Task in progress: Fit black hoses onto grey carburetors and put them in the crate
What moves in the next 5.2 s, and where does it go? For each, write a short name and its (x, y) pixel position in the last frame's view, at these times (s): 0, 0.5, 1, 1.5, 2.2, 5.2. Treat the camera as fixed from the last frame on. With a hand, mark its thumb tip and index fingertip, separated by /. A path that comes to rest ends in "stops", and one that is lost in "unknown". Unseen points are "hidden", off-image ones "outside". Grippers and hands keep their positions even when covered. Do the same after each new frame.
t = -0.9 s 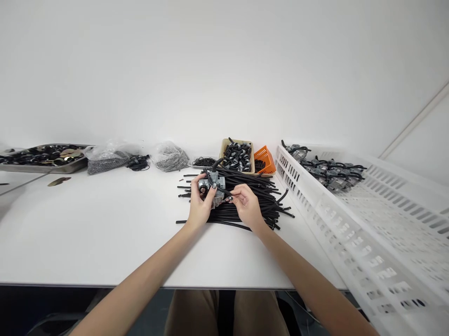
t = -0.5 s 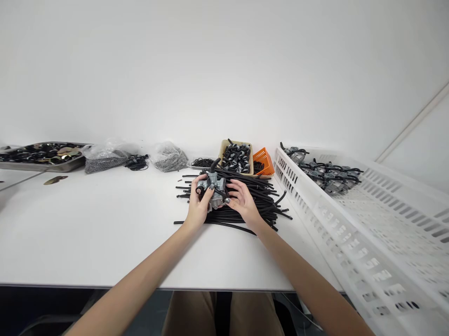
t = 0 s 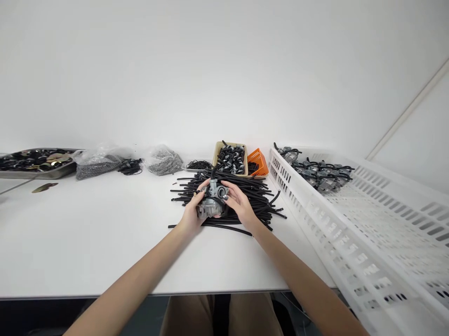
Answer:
grey carburetor with black hoses: (213, 201) (218, 219) (218, 220) (217, 219) (206, 198) (357, 182)
left hand: (207, 190)/(211, 181) (209, 191)/(232, 207) (213, 193)/(229, 205) (207, 190)/(232, 209) (201, 190)/(202, 184) unknown
right hand: (224, 196)/(222, 183) (230, 192)/(227, 194) (228, 193)/(228, 191) (234, 192)/(227, 186) (206, 216)/(217, 181) (362, 180)/(362, 183)

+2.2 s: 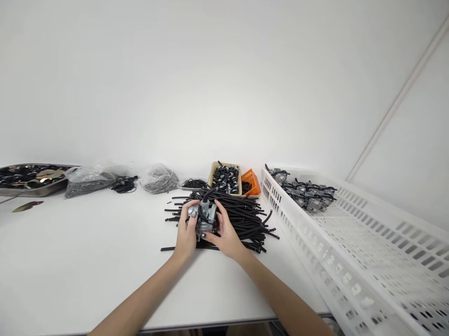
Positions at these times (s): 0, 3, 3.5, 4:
grey carburetor with black hoses: (204, 218) (341, 203) stops
right hand: (203, 237)/(214, 201) (346, 201)/(346, 204) unknown

